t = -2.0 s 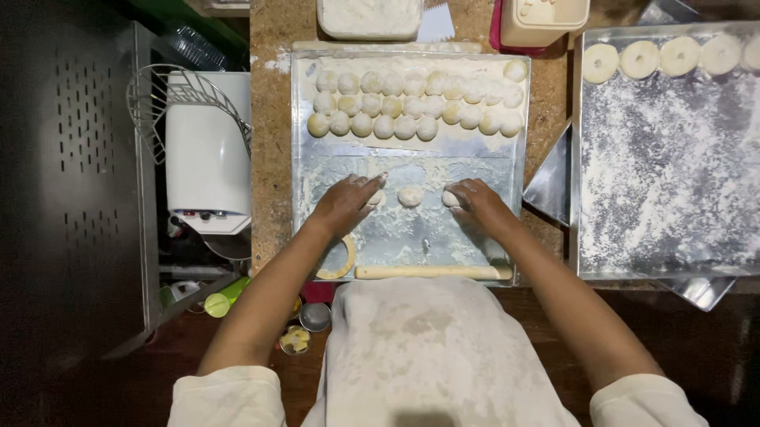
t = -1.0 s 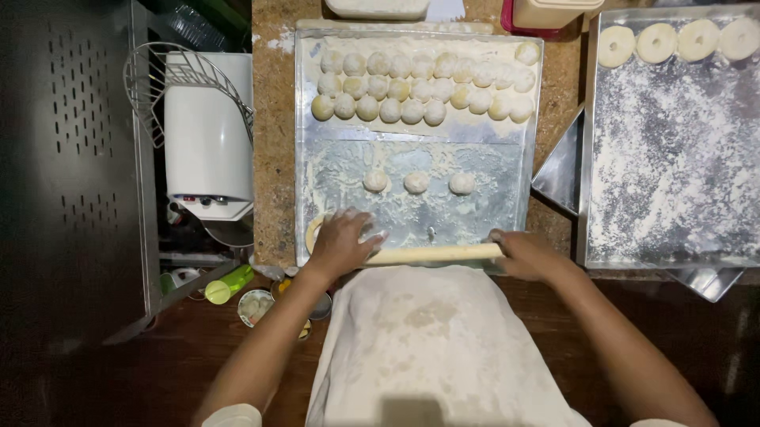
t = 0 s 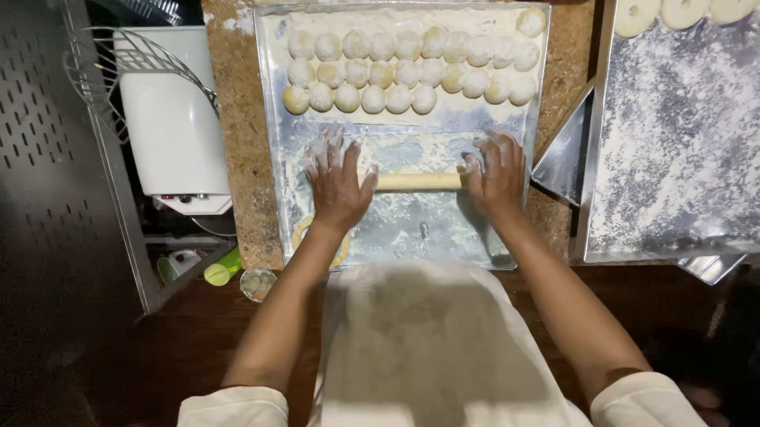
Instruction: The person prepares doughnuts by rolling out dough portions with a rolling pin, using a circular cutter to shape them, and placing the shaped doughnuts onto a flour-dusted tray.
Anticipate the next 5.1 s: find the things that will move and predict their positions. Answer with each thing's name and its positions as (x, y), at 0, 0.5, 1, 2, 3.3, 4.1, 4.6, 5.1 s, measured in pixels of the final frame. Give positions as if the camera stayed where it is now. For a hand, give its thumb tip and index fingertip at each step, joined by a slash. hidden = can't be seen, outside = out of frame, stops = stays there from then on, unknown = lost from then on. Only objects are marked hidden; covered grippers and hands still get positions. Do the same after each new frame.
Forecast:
wooden rolling pin: (418, 181) (417, 174) (417, 174) (425, 183) (418, 231) (418, 231) (418, 225) (430, 228)
left hand: (377, 173)/(356, 145) (406, 159)/(378, 109) (411, 168)/(378, 109) (413, 203)/(388, 148) (351, 180)/(346, 174) (350, 199)/(341, 187) (370, 232)/(377, 211) (364, 239)/(366, 221)
right hand: (470, 156)/(476, 145) (446, 154)/(466, 114) (437, 169)/(465, 122) (451, 193)/(469, 153) (458, 181)/(460, 166) (473, 218)/(480, 192) (440, 221)/(441, 199) (410, 205)/(405, 174)

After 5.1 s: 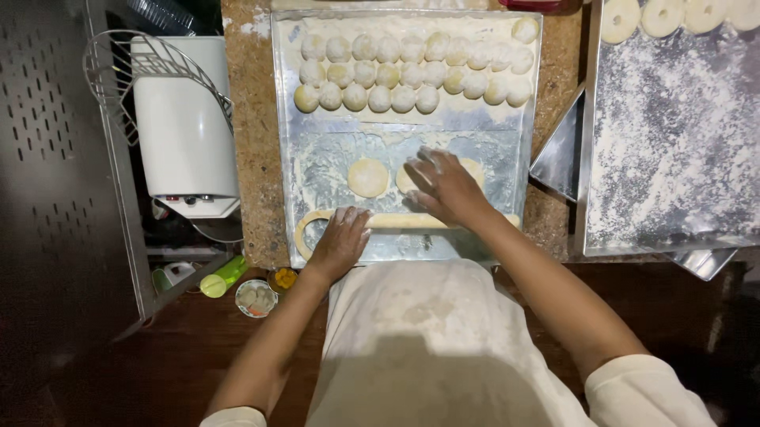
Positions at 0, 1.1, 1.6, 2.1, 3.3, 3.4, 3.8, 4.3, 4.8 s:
wooden rolling pin: (435, 221) (425, 195) (428, 207) (429, 245) (431, 244) (427, 250) (432, 237) (431, 241) (429, 243)
tan ring cutter: (321, 236) (321, 236) (321, 236) (340, 188) (344, 180) (366, 189) (340, 163) (336, 162) (346, 154)
round dough piece: (368, 177) (368, 177) (368, 177) (368, 177) (345, 178) (368, 190) (336, 160) (334, 159) (347, 152)
left hand: (371, 231)/(373, 214) (401, 238)/(375, 188) (373, 253)/(351, 211) (366, 218)/(330, 163) (373, 203)/(323, 171) (386, 213)/(354, 174) (378, 178)/(319, 151) (372, 178)/(311, 158) (372, 172)/(325, 155)
right hand: (417, 196)/(412, 166) (448, 232)/(476, 190) (457, 239)/(461, 203) (466, 246)/(473, 235) (471, 246)/(479, 230) (466, 251)/(473, 236) (474, 243)/(483, 224) (470, 242)/(479, 228) (475, 247)/(484, 231)

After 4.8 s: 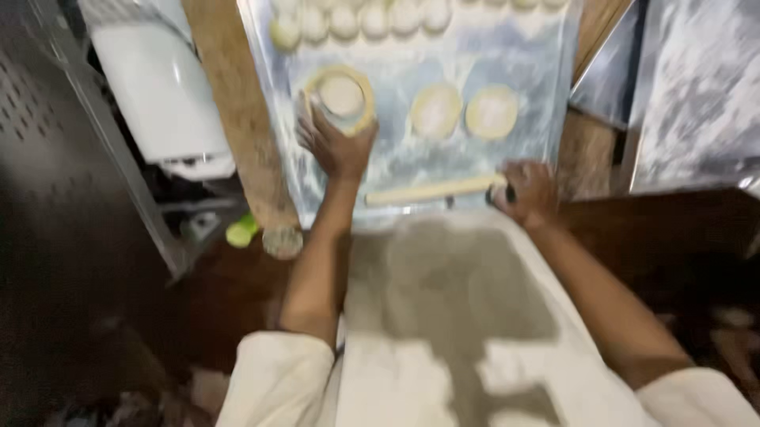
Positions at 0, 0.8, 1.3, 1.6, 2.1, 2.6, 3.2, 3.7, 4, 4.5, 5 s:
wooden rolling pin: (444, 189) (445, 196) (447, 188) (454, 168) (444, 185) (451, 192) (453, 187) (450, 189) (452, 184) (448, 193) (455, 179)
tan ring cutter: (338, 101) (337, 117) (336, 106) (348, 84) (338, 117) (423, 135) (421, 128) (417, 120) (432, 127) (429, 128) (431, 117)
round dough piece: (341, 95) (337, 108) (334, 97) (340, 78) (333, 113) (330, 107) stops
round dough piece: (436, 110) (436, 110) (436, 110) (436, 110) (436, 110) (436, 110) (426, 127) (420, 117) (433, 125) stops
left hand: (372, 117)/(315, 104) (377, 133)/(308, 119) (378, 117)/(304, 104) (393, 102)/(319, 75) (380, 128)/(310, 108) (438, 165)/(411, 120) (434, 163)/(408, 114) (435, 148)/(404, 99) (443, 165)/(427, 110) (435, 165)/(420, 113) (444, 159)/(423, 101)
right hand: (495, 190)/(506, 171) (491, 200)/(504, 179) (492, 194)/(507, 173) (498, 180)/(513, 150) (498, 189)/(507, 169) (491, 189)/(506, 171) (495, 185)/(507, 168) (490, 192)/(506, 171) (490, 184)/(506, 161) (491, 193)/(504, 174) (493, 187)/(511, 164)

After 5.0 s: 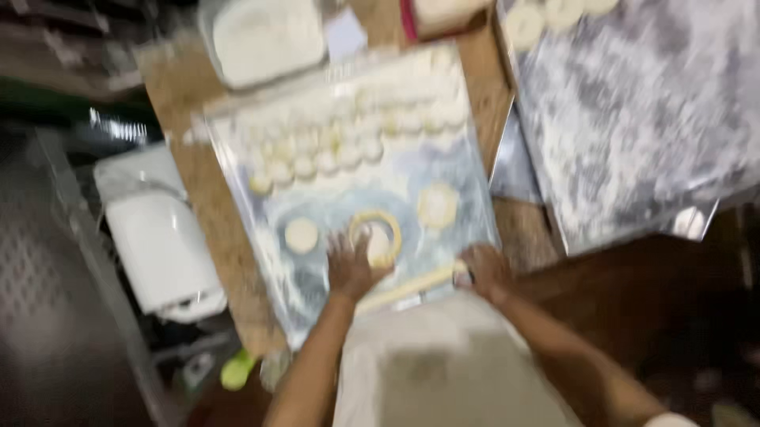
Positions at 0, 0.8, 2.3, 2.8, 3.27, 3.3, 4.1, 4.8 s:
wooden rolling pin: (419, 282) (409, 307) (428, 291) (432, 281) (427, 287) (424, 294) (432, 293) (438, 276)
tan ring cutter: (373, 240) (368, 244) (424, 235) (435, 224) (423, 225) (429, 241) (446, 234) (444, 218)
round dough piece: (376, 243) (378, 241) (349, 229) stops
round dough piece: (437, 205) (437, 205) (438, 235) (450, 225) (436, 221) (443, 245) (459, 239) (455, 225)
left hand: (398, 268)/(368, 227) (392, 263)/(361, 230) (447, 265)/(443, 220) (458, 254)/(449, 211) (452, 260)/(441, 215) (450, 275)/(445, 228) (463, 265)/(469, 223) (462, 257)/(463, 208)
right hand: (453, 282)/(463, 259) (450, 307)/(457, 283) (457, 285)/(461, 271) (461, 276)/(465, 259) (454, 289)/(459, 271) (452, 291)/(457, 273) (454, 289)/(460, 277) (460, 273)/(466, 258)

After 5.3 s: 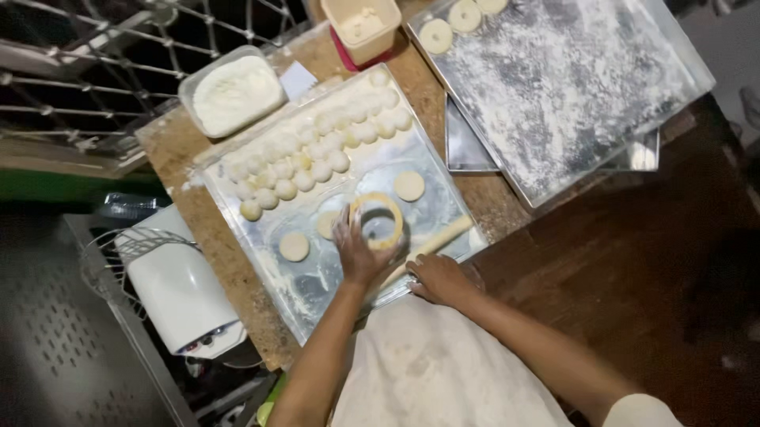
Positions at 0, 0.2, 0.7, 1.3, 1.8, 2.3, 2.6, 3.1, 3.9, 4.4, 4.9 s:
wooden rolling pin: (423, 250) (423, 250) (423, 250) (420, 261) (427, 273) stops
tan ring cutter: (376, 222) (319, 279) (320, 299) stops
small metal hole cutter: (411, 282) (393, 283) (346, 283) (277, 268) (272, 262) (281, 260) (282, 258) (299, 253) (321, 234) (337, 226) (401, 191)
left hand: (403, 241)/(359, 208) (344, 299)/(298, 280) (357, 281)/(356, 266) (288, 260)/(294, 250) (276, 254)/(287, 250) (284, 252)/(295, 248) (287, 250)/(296, 247) (305, 240)/(318, 247) (329, 226)/(339, 224) (346, 213)/(360, 215) (413, 184)/(422, 183)
right hand: (410, 288)/(408, 268) (410, 284)/(406, 272) (355, 268)/(354, 268) (397, 259)/(396, 251) (408, 254)/(415, 255) (409, 254)/(416, 256) (410, 254)/(416, 256) (426, 235)/(437, 242) (429, 236)/(439, 244) stops

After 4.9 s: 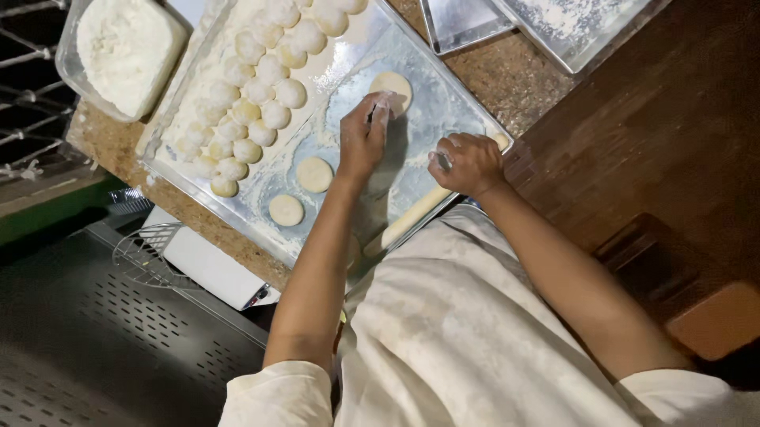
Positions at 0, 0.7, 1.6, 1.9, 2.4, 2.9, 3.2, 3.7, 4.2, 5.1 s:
small metal hole cutter: (373, 113) (369, 115) (383, 200) (383, 200) hidden hidden hidden hidden hidden hidden
round dough piece: (315, 174) (315, 174) (319, 171) (320, 184) (323, 185) (336, 181) (344, 165) outside outside outside
round dough piece: (391, 93) (391, 93) (401, 128) (414, 100) outside outside outside outside stops
left hand: (382, 103)/(395, 94) (372, 102)/(386, 94) (326, 174)/(300, 169) (323, 190)/(317, 195) (328, 187)/(306, 175) (326, 191)/(328, 181) (329, 173)/(333, 165) (374, 42)/(362, 10) (352, 147)/(353, 131) (298, 210)/(274, 206)
right hand: (432, 154)/(446, 157) (430, 153)/(440, 152) (409, 130)/(395, 120) (424, 90)/(396, 81) outside outside outside outside outside outside

